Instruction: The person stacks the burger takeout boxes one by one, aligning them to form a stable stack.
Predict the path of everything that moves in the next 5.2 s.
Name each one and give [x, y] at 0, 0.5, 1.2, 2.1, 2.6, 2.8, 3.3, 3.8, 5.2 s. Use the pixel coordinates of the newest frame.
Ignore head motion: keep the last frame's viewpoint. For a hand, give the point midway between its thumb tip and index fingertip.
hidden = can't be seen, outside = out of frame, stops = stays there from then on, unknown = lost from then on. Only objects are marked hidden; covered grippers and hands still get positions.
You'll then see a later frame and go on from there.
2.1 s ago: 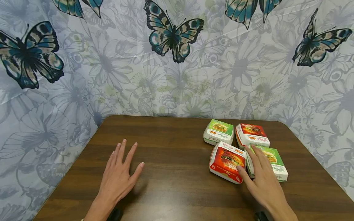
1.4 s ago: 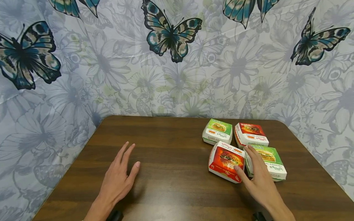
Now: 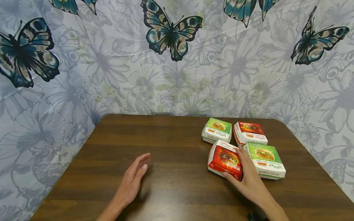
red and white burger box: [226, 160] [226, 160] [226, 160] [223, 162] [220, 163] [219, 163] [216, 165] [211, 168] [198, 180]
left hand: [147, 161] [152, 164] [154, 165] [154, 166] [155, 166] [156, 167] [161, 170] [164, 171] [177, 181]
right hand: [231, 161] [230, 162] [228, 163] [225, 165] [222, 166] [221, 167] [218, 169] [214, 173] [200, 185]

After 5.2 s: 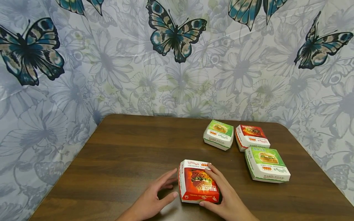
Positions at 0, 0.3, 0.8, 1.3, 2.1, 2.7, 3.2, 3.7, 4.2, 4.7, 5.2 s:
right hand: [201, 187] [200, 188] [200, 188] [201, 188] [208, 183] [217, 175] [227, 170] [240, 164] [253, 160] [263, 158] [271, 158]

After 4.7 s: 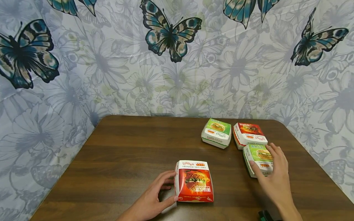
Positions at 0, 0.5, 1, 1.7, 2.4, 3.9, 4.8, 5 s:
green and white burger box: [265, 161] [265, 161] [265, 162] [261, 161] [257, 160] [250, 157] [244, 154] [241, 154]
right hand: [260, 156] [269, 156] [267, 158] [260, 160] [256, 162] [255, 161] [249, 159] [246, 159]

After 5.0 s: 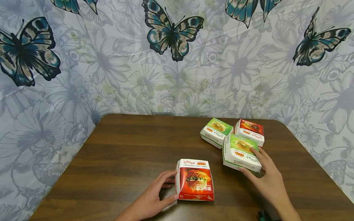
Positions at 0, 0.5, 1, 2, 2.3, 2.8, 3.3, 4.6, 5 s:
green and white burger box: [242, 153] [235, 155] [225, 158] [212, 165] [207, 167] [202, 169] [199, 169] stops
right hand: [247, 159] [240, 162] [232, 167] [218, 174] [215, 176] [213, 177] [210, 179] [212, 181] [225, 171]

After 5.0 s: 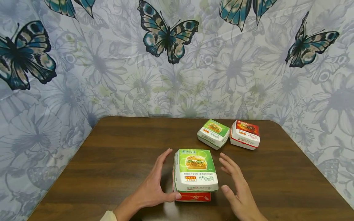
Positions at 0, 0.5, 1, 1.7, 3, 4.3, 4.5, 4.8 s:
right hand: [221, 171] [230, 160] [232, 154] [229, 144] [221, 137] stops

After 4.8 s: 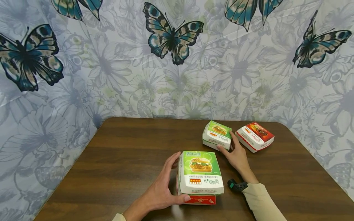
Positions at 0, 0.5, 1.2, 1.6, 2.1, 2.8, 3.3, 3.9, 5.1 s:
green and white burger box: [217, 136] [217, 136] [216, 134] [215, 133] [215, 129] [212, 130] [211, 133] [210, 143] [204, 159]
right hand: [225, 138] [225, 139] [224, 138] [223, 136] [224, 132] [222, 134] [222, 140] [222, 150] [216, 168]

